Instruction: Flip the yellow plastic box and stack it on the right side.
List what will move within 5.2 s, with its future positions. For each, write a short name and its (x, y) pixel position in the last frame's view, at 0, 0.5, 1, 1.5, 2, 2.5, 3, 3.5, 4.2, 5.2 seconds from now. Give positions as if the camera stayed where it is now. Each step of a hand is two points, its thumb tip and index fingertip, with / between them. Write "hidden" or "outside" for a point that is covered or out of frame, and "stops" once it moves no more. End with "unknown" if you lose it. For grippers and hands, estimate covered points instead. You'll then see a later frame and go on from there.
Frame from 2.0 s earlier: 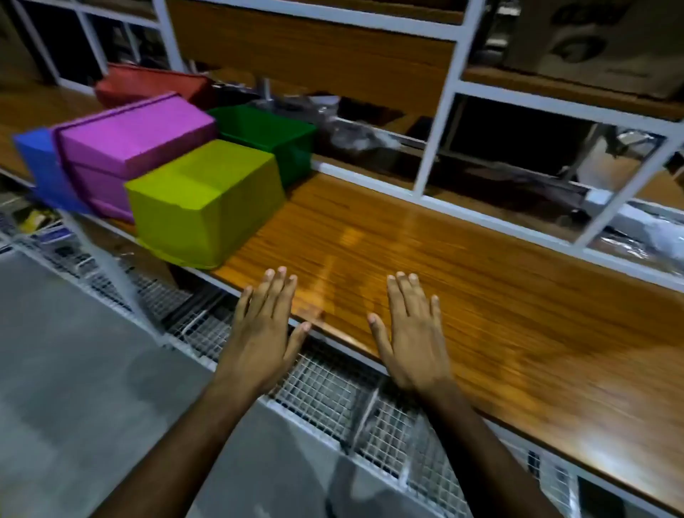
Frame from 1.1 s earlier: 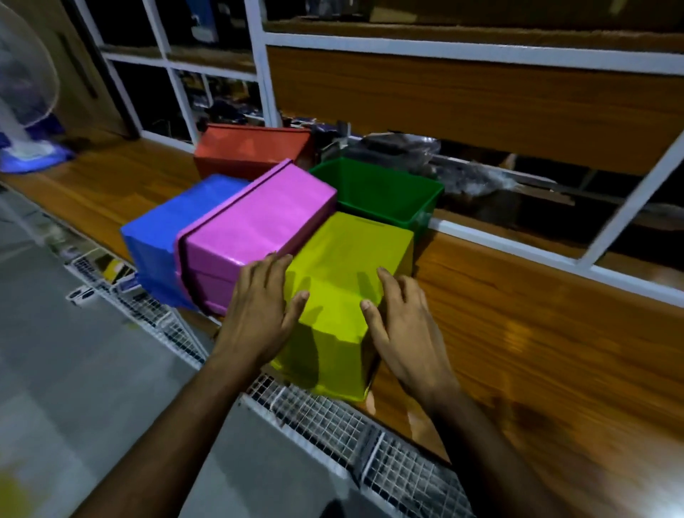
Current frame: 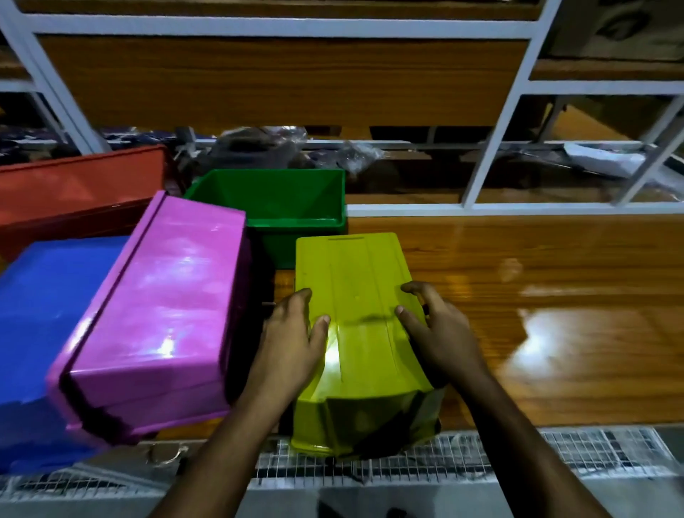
yellow plastic box: (361, 336) (466, 337) (496, 332) (489, 313) (477, 306) (492, 317) (449, 317) (431, 336) (527, 363) outside
left hand: (325, 317)/(309, 291) (447, 313)/(427, 289) (482, 304)/(472, 287) (534, 274)/(444, 257) (459, 281)/(461, 247) (513, 298)/(496, 255) (447, 281)/(430, 251) (373, 321)/(383, 303) (469, 323)/(479, 297) outside
right hand: (398, 309)/(403, 287) (518, 311)/(518, 291) (551, 298)/(557, 287) (536, 274)/(508, 248) (536, 275)/(530, 247) (531, 264)/(528, 240) (522, 303)/(528, 289) (512, 317)/(495, 306) (641, 373)/(614, 353) outside

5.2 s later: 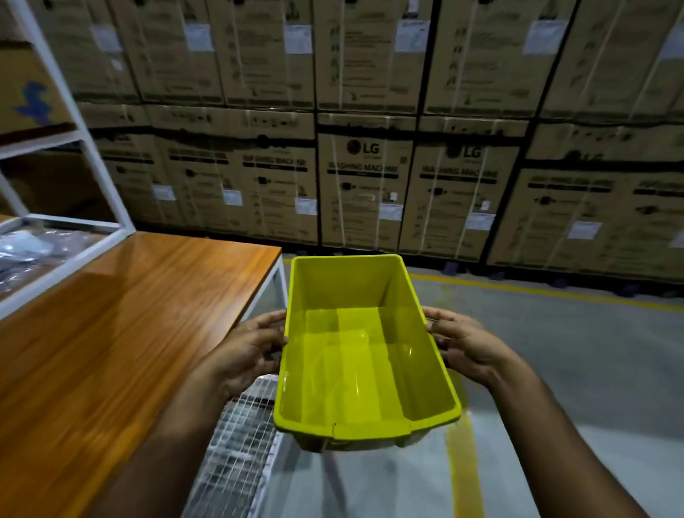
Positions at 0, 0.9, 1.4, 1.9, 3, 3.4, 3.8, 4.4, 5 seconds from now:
yellow plastic box: (359, 350) (252, 220) (222, 239) (209, 259) (217, 243) stops
left hand: (286, 344)/(299, 317) (217, 225)/(209, 215) (196, 253)/(184, 242) (228, 200)/(215, 198) (253, 206)/(227, 204) stops
right hand: (423, 329)/(409, 313) (279, 198)/(268, 196) (238, 206)/(228, 206) (249, 232)/(244, 237) (259, 244)/(252, 246) (268, 228)/(253, 240) (264, 236)/(256, 240) stops

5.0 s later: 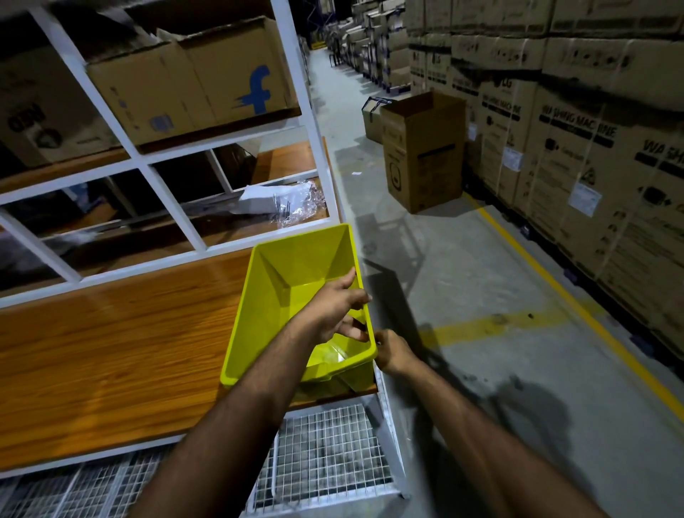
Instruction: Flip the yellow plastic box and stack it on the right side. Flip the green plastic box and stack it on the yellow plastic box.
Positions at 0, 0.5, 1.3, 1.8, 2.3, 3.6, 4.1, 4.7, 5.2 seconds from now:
yellow plastic box: (300, 312) (300, 312) (313, 305) stops
left hand: (369, 300)/(355, 271) (371, 300)/(355, 272) (257, 300)/(259, 267) (13, 428)/outside outside outside outside outside outside
right hand: (368, 344)/(360, 344) (364, 345)/(357, 344) (344, 275)/(345, 248) (93, 384)/(124, 340) outside outside outside outside outside

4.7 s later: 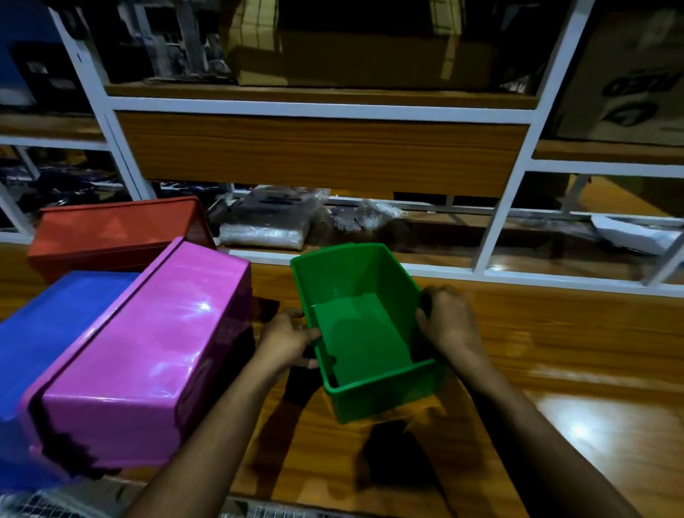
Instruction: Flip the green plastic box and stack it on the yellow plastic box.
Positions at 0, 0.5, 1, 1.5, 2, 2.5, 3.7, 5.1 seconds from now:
green plastic box: (366, 329) (367, 346) (377, 385) (364, 360) (373, 341) (396, 354) outside outside
left hand: (318, 334)/(306, 315) (337, 322)/(327, 285) (359, 320)/(366, 301) (327, 308)/(323, 303) (311, 319)/(315, 320) (318, 329)/(332, 309) outside outside
right hand: (416, 308)/(422, 304) (429, 312)/(430, 318) (403, 313)/(395, 315) (421, 305)/(416, 290) (434, 321)/(430, 326) (464, 342)/(446, 326) unknown

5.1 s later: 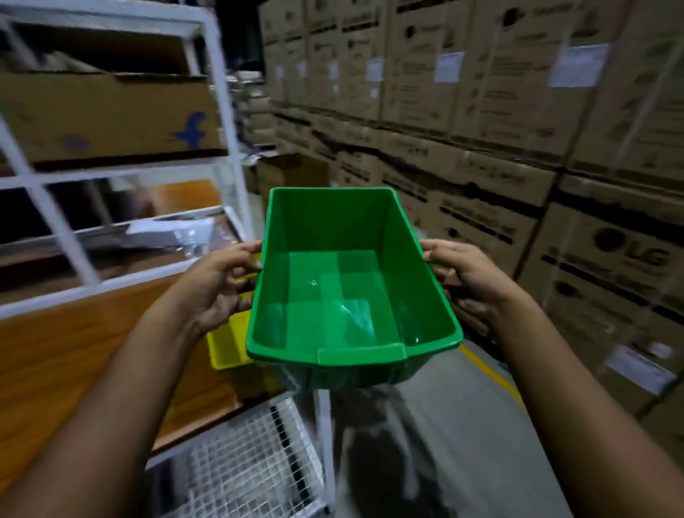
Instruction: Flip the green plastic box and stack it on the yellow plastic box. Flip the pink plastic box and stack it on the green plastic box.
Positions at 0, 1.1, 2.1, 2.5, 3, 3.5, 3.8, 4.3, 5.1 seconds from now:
green plastic box: (344, 286) (262, 287) (264, 310) (263, 310) (251, 294) stops
left hand: (261, 271)/(279, 245) (190, 287)/(199, 267) (204, 317)/(205, 306) (200, 314)/(202, 307) (156, 346)/(136, 330) outside unknown
right hand: (424, 262)/(406, 247) (312, 254)/(299, 255) (312, 277)/(305, 276) (311, 274)/(307, 272) (241, 293)/(231, 274) outside outside unknown

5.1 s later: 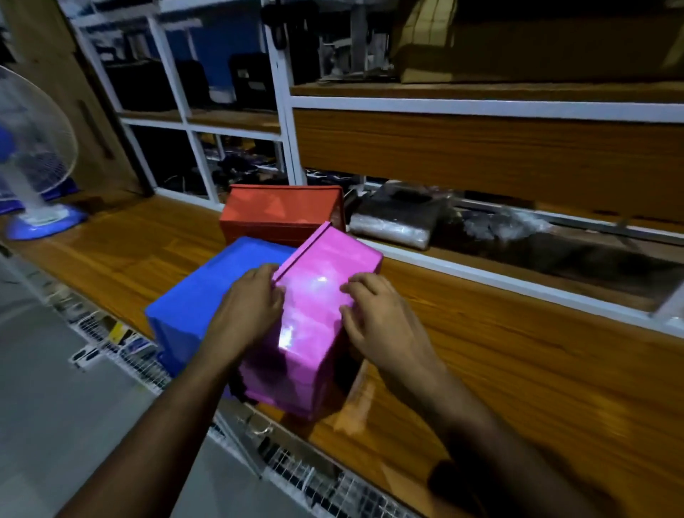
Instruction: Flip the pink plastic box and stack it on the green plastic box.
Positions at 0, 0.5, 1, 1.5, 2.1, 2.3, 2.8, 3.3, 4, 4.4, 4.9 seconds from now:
pink plastic box: (310, 318) (361, 333) (404, 350) (417, 360) (461, 429) (537, 495) hidden hidden hidden hidden hidden
left hand: (280, 290)/(273, 271) (329, 300)/(343, 287) (336, 329)/(342, 317) (352, 340)/(369, 324) (390, 373)/(409, 357) (452, 416)/(481, 398) outside unknown
right hand: (344, 307)/(344, 288) (342, 269)/(364, 265) (467, 345)/(483, 314) (489, 368)/(488, 356) (565, 467)/(553, 437) outside unknown

